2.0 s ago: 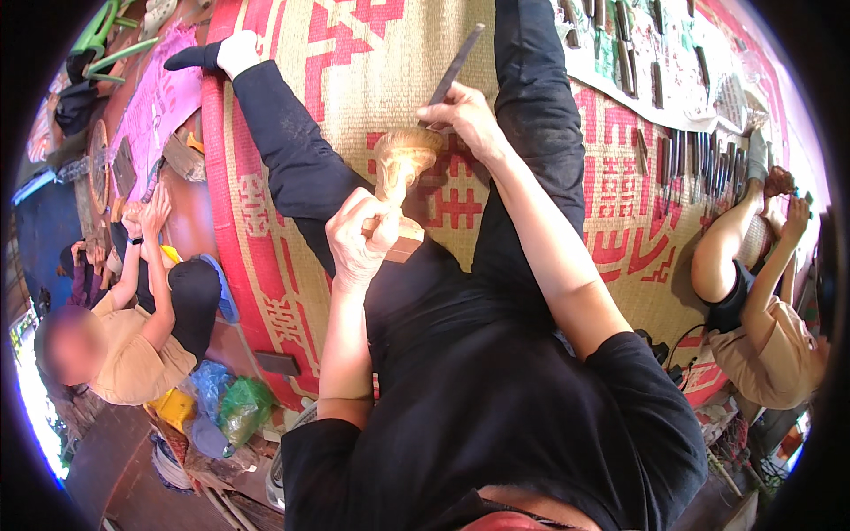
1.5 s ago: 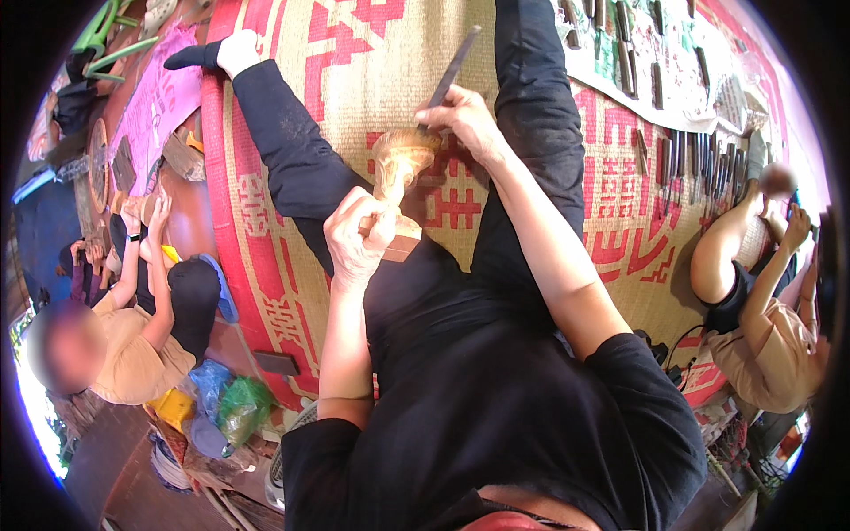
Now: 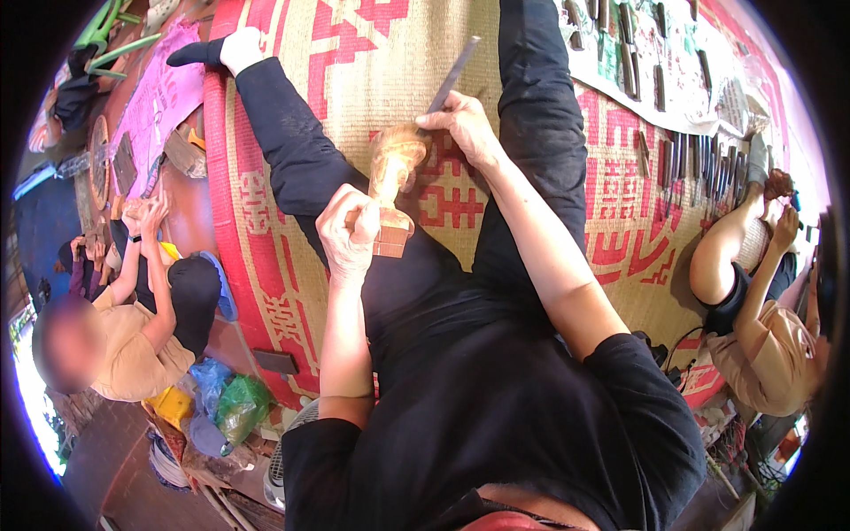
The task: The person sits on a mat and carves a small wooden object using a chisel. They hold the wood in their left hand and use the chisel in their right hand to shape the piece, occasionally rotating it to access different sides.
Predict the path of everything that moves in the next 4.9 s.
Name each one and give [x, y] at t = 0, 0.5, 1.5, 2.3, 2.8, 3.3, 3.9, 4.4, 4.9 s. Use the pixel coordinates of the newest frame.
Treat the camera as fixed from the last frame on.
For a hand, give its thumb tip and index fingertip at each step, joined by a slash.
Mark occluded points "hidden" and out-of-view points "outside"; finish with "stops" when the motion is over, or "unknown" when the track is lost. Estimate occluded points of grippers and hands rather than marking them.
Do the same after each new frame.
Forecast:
flat metal chisel: [449, 82] [450, 81] [475, 72] [456, 77] [468, 73] [471, 71] [442, 82] [447, 77] [463, 71]
right hand: [423, 115]/[422, 106] [424, 112]/[425, 107] [437, 98]/[442, 95] [423, 107]/[427, 103] [434, 99]/[435, 95] [435, 97]/[438, 94] [419, 121]/[415, 110] [423, 113]/[425, 107] [432, 100]/[436, 96]

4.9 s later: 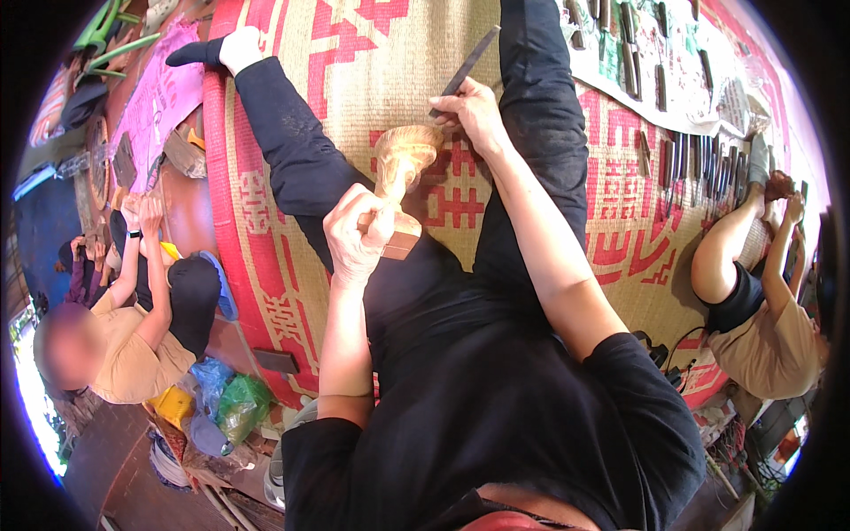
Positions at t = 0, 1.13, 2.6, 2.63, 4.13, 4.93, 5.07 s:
flat metal chisel: [464, 70] [446, 78] [450, 84] [452, 80] [452, 79] [448, 84] [456, 79]
left hand: [393, 203]/[379, 209] [402, 206]/[389, 211] [388, 203]/[374, 211] [387, 204]/[374, 211] [367, 197]/[361, 207] stops
right hand: [433, 99]/[436, 95] [422, 117]/[422, 110] [425, 119]/[424, 112] [429, 113]/[429, 107] [425, 107]/[427, 103] [417, 126]/[411, 106] [428, 109]/[426, 96]

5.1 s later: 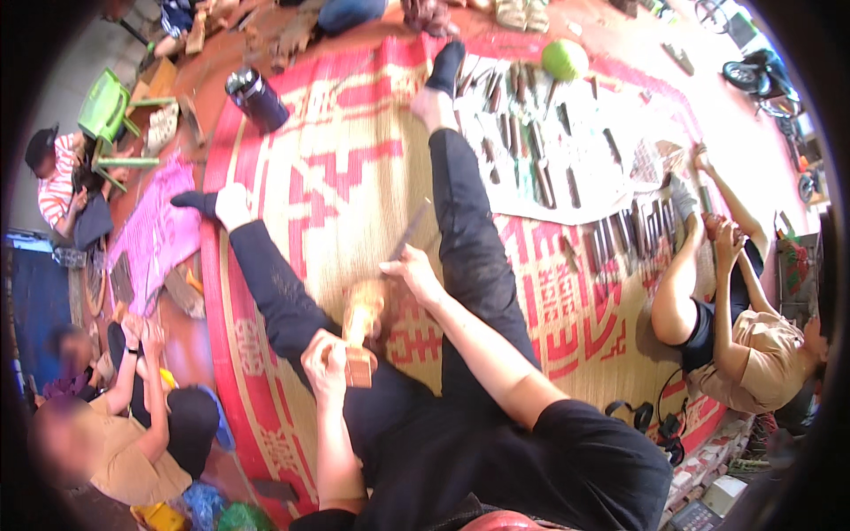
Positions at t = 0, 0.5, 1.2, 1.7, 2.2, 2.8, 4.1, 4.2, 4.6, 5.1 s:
flat metal chisel: [405, 236] [412, 231] [402, 240] [400, 242] [422, 233] [402, 245] [410, 257] [407, 257] [404, 255] [402, 251]
left hand: [342, 341]/[339, 350] [344, 337]/[339, 347] [339, 335]/[333, 347] [343, 333]/[338, 345] [377, 340]/[366, 346] [350, 349]/[322, 331] [370, 347]/[351, 344] [367, 346]/[349, 344] [358, 345]/[341, 343] [354, 342]/[339, 339]
right hand: [387, 265]/[384, 254] [387, 262]/[386, 255] [380, 269]/[382, 264] [380, 273]/[379, 263] [396, 255]/[399, 253] [384, 278]/[381, 268] [385, 288]/[387, 284] [385, 284]/[390, 282] [383, 288]/[382, 280] [382, 281]/[382, 274]

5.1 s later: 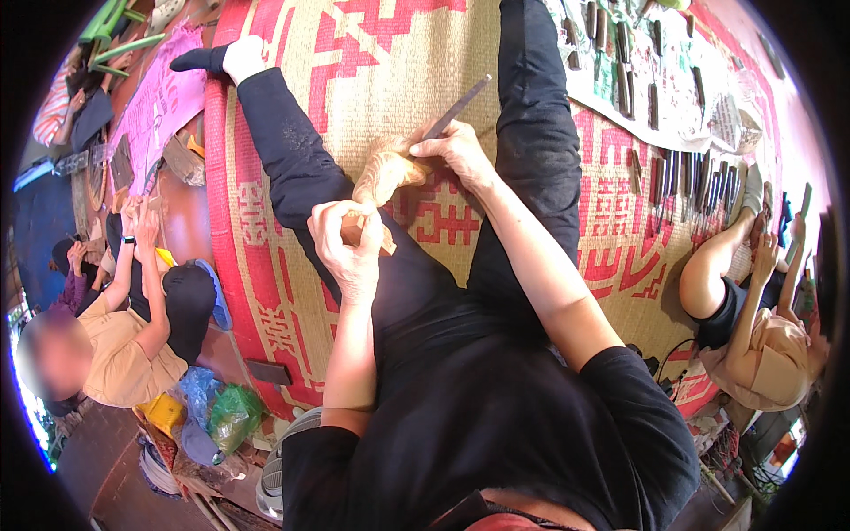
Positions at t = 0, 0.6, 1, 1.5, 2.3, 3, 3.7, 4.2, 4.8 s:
small carved wooden statue: [376, 186] [378, 186] [389, 188] [393, 191] [396, 192] [397, 191] [402, 189] stops
flat metal chisel: [449, 114] [444, 111] [446, 110] [450, 105] [443, 110] [455, 102] [457, 100] [469, 90] [450, 98]
left hand: [376, 214]/[358, 209] [384, 213]/[366, 209] [407, 219]/[386, 212] [418, 228]/[393, 220] [418, 224]/[395, 215] [421, 225]/[397, 216] [430, 225]/[406, 215] [441, 232]/[421, 217] [430, 228]/[408, 215]
right hand: [419, 145]/[420, 136] [421, 136]/[422, 129] [419, 141]/[418, 131] [421, 135]/[422, 127] [418, 139]/[418, 130] [424, 128]/[425, 120] [424, 128]/[426, 121] [431, 121]/[432, 114] [423, 129]/[423, 121]

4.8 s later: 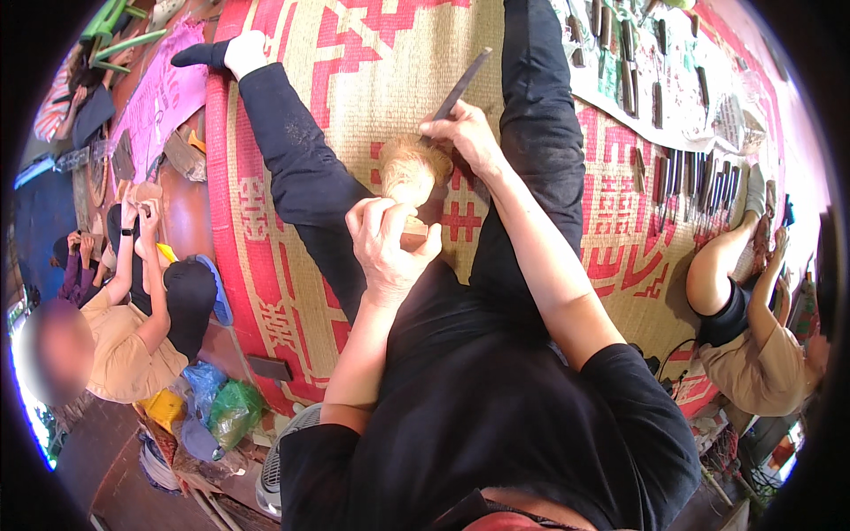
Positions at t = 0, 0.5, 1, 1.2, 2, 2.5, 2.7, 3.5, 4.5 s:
flat metal chisel: [456, 93] [449, 103] [457, 99] [456, 102] [477, 94] [460, 96] [468, 90] [443, 98] [447, 93]
left hand: [433, 224]/[411, 211] [430, 222]/[408, 210] [420, 218]/[396, 207] [417, 217]/[395, 208] unknown

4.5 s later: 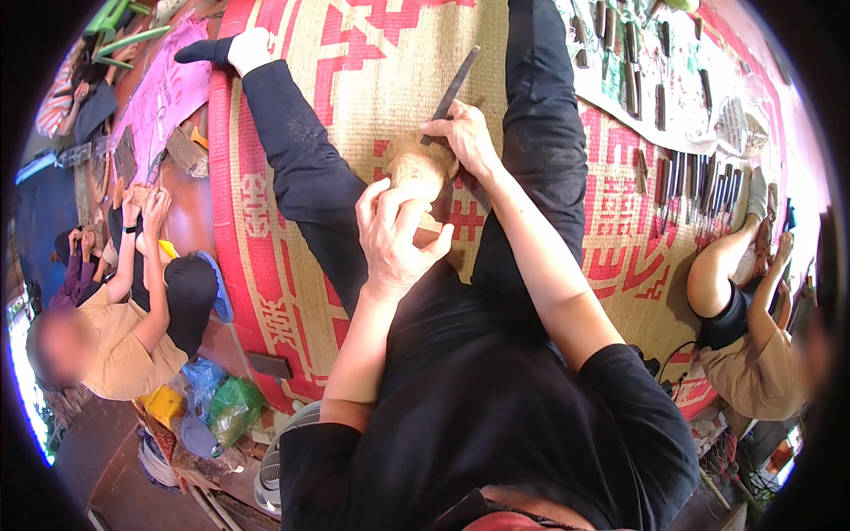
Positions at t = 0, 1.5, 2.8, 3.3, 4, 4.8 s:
small carved wooden statue: [416, 183] [412, 186] [417, 190] [425, 191] [433, 193] [439, 194]
flat metal chisel: [450, 93] [473, 89] [456, 97] stops
left hand: [447, 222]/[427, 207] [398, 208]/[378, 198] [409, 215]/[384, 201] [424, 220]/[399, 201] [436, 230]/[409, 209] [444, 235]/[419, 213]
right hand: [426, 122]/[425, 113] [442, 116]/[444, 111] [436, 130]/[434, 123] [442, 123]/[442, 117] [440, 133]/[436, 125] [442, 127]/[442, 122]

